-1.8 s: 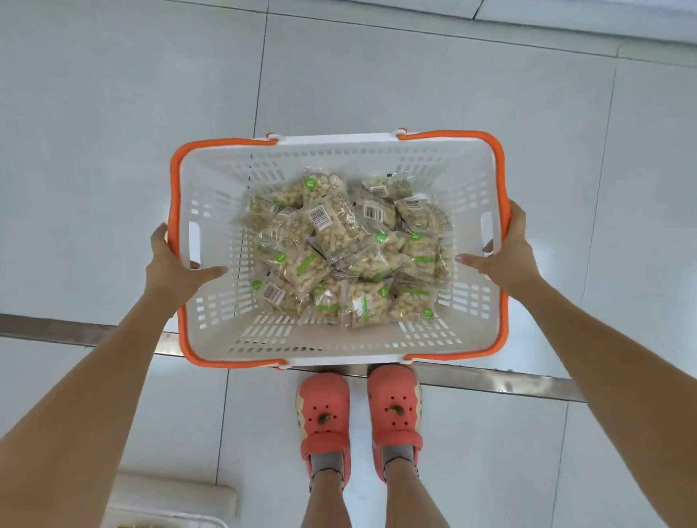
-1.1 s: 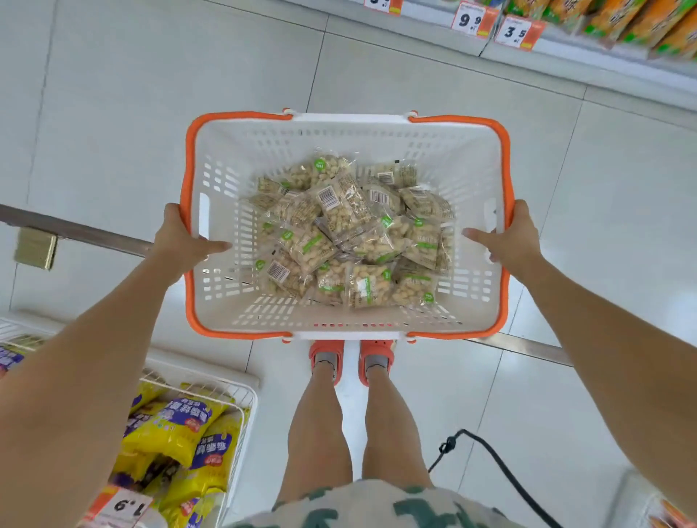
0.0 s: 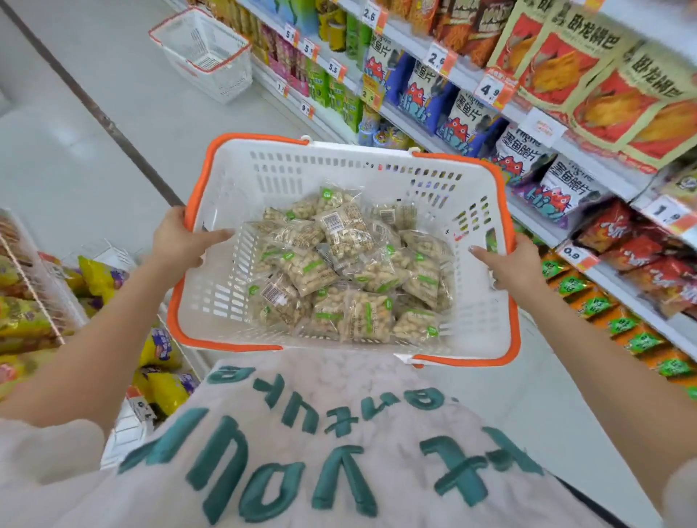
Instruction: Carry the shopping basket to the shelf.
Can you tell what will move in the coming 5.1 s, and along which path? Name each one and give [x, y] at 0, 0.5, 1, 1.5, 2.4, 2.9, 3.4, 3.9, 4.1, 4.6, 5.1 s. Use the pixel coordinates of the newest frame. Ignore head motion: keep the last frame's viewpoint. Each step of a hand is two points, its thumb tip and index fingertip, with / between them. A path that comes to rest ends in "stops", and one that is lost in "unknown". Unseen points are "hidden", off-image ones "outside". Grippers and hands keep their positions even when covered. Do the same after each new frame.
white shopping basket with orange handles: [346, 250] [347, 317] [310, 496] outside outside outside hidden hidden hidden hidden hidden
left hand: [233, 230]/[201, 222] [237, 388]/[193, 414] outside outside unknown
right hand: [471, 244]/[492, 244] [430, 227]/[440, 210] [345, 328]/[348, 304] [260, 509]/[258, 475] outside outside outside outside outside outside outside

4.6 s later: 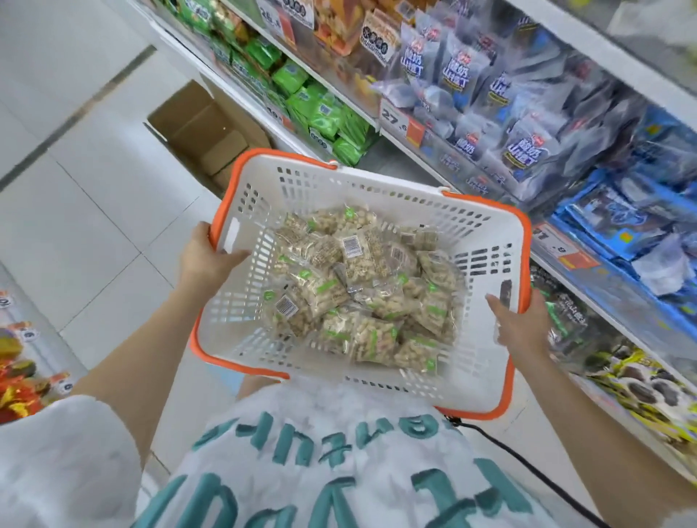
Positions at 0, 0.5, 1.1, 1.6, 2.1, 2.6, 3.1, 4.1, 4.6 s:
white shopping basket with orange handles: [365, 283] [370, 241] [312, 218] [331, 234] [337, 252] [326, 257] [338, 255] [309, 269] [316, 270]
left hand: [248, 250]/[219, 241] [263, 213]/[241, 196] [283, 177]/[274, 160] [292, 206]/[284, 191] [285, 231]/[275, 223] [273, 229]/[259, 224] [300, 230]/[292, 222] [308, 235]/[303, 217] [309, 229]/[303, 215]
right hand: [488, 293]/[507, 296] [479, 294]/[500, 299] [410, 333]/[421, 351] [398, 317]/[413, 330] [400, 319]/[409, 331] [392, 324]/[399, 337] [391, 309]/[397, 320] [382, 305]/[402, 307] [382, 303]/[403, 298]

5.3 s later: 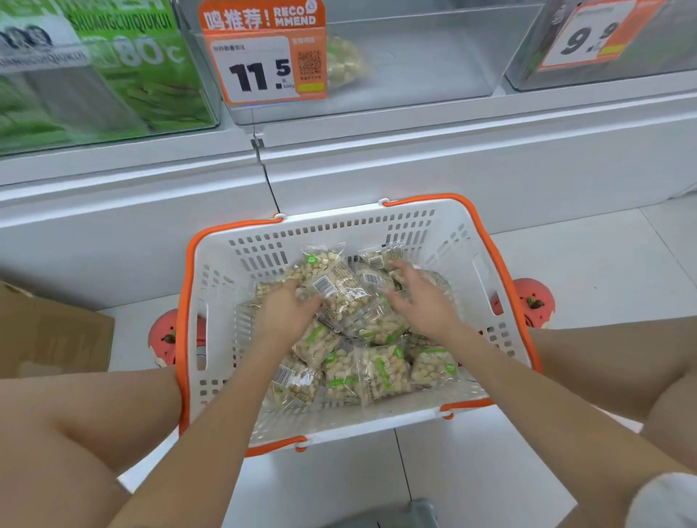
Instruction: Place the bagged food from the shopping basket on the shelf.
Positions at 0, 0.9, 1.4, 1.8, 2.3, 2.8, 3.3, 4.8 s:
clear bag of peanuts: [341, 294] [309, 269] [324, 62] outside outside hidden hidden outside
clear bag of peanuts: [383, 324] [387, 269] [437, 109] [391, 23] [348, 87] [344, 97] [325, 124] outside
left hand: [322, 291]/[298, 277] [308, 261]/[292, 230] [308, 122]/[346, 108] outside [371, 37]/[346, 71] [389, 167]/[340, 101] [357, 172]/[332, 99] [267, 89]/[275, 28]
right hand: [381, 289]/[390, 263] [373, 261]/[390, 244] [426, 59]/[365, 95] outside/[351, 21] [331, 60]/outside [352, 79]/outside [332, 186]/[322, 38] [253, 6]/outside

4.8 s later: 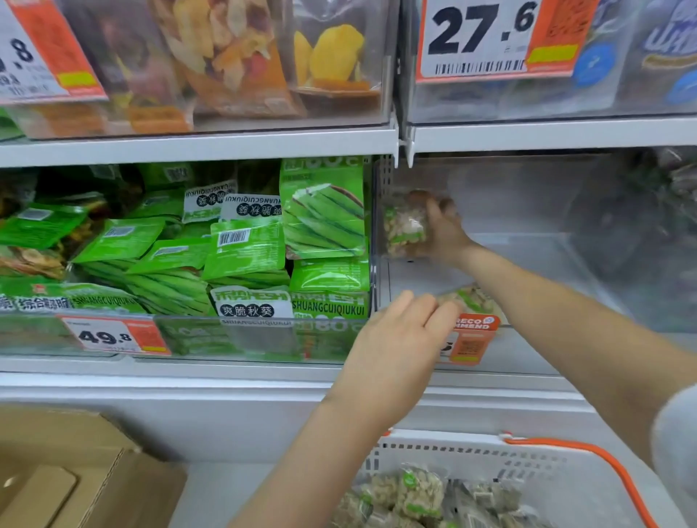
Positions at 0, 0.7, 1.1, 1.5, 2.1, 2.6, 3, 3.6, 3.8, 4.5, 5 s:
clear bag of peanuts: [474, 300] [474, 300] [474, 300] [484, 279] [492, 403] [420, 448] [378, 475] [421, 459] [434, 487] [456, 481] [482, 501]
left hand: [422, 351]/[444, 314] [421, 355]/[443, 321] [423, 347]/[443, 319] [439, 319]/[424, 279] [539, 447]/[513, 401] [467, 503]/[429, 447] [417, 519]/[388, 470] [474, 512]/[421, 438] [485, 470]/[494, 476] outside/[472, 440] outside/[506, 448]
right hand: [402, 251]/[410, 199] [409, 242]/[436, 202] [438, 270]/[444, 249] [479, 286]/[493, 259] [579, 389]/[545, 413] outside/[488, 518] outside [524, 527]/[503, 484] [518, 503]/[508, 461] outside/[512, 444] outside/[517, 448]

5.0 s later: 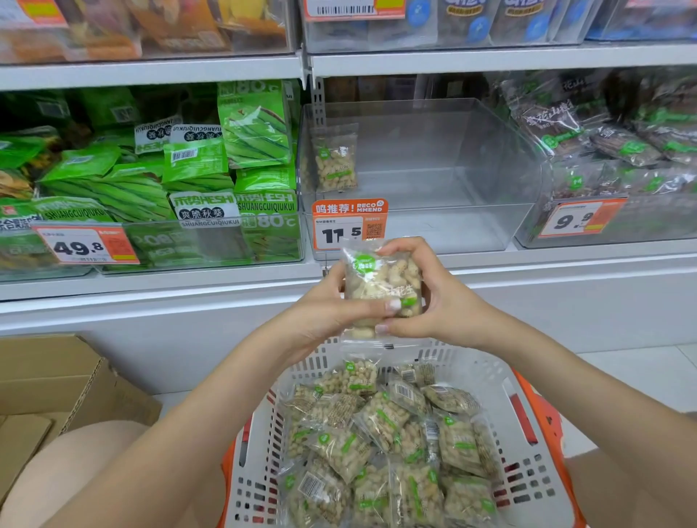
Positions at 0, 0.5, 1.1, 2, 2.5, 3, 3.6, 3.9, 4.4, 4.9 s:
clear bag of peanuts: [365, 292] [385, 148] [334, 170] [335, 174] [337, 168] stops
clear bag of peanuts: [383, 290] [390, 150] [335, 176] stops
clear bag of peanuts: hidden hidden hidden hidden [337, 404] [337, 404] [355, 376] [354, 362] [355, 306] [367, 315]
clear bag of peanuts: hidden hidden hidden hidden [401, 389] [401, 389] [405, 377] [415, 352] [407, 283] [381, 276]
left hand: [400, 311]/[383, 268] [338, 237]/[342, 182] [341, 228]/[345, 198] [343, 230]/[346, 193] [333, 302]/[336, 275] [312, 422]/[332, 380] [348, 384]/[346, 366] [351, 333]/[348, 337] [345, 260]/[362, 282] [390, 301]/[381, 291]
right hand: [378, 327]/[381, 254] [380, 168]/[396, 119] [338, 205]/[342, 159] [340, 202]/[338, 158] [443, 193]/[427, 180] [404, 396]/[404, 370] [408, 374]/[413, 358] [407, 336]/[407, 336] [403, 276]/[406, 279] [411, 244]/[402, 257]

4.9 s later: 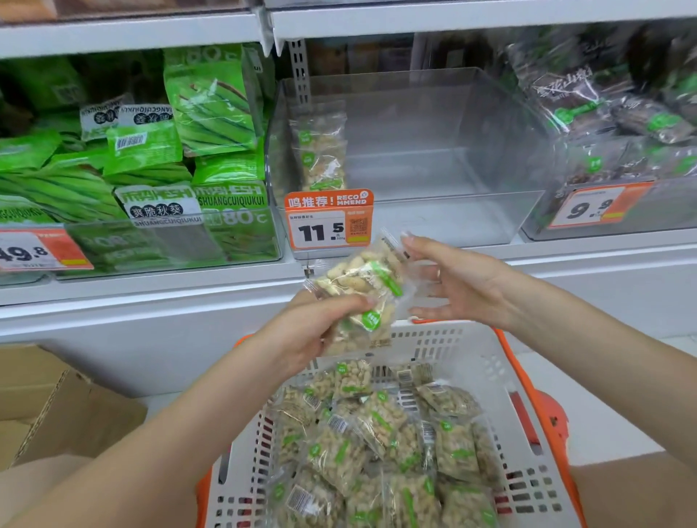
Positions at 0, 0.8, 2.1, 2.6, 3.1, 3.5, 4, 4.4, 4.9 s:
clear bag of peanuts: [351, 327] [339, 301] [385, 219] [318, 161] [316, 171] [319, 169] stops
clear bag of peanuts: [365, 283] [346, 283] [394, 221] [319, 167] [317, 178] stops
left hand: [378, 309]/[368, 295] [364, 278]/[346, 265] [328, 211]/[317, 216] [312, 237]/[316, 192] [302, 234]/[313, 197] [299, 234]/[312, 195] [299, 235]/[312, 196] [305, 232]/[310, 184] [342, 343]/[338, 322]
right hand: [399, 245]/[390, 258] [370, 286]/[391, 294] [382, 266]/[415, 166] [323, 197]/[321, 141] [326, 223]/[317, 159] [327, 195]/[323, 145] [325, 198]/[324, 148] [331, 180]/[345, 119] [405, 334]/[412, 314]

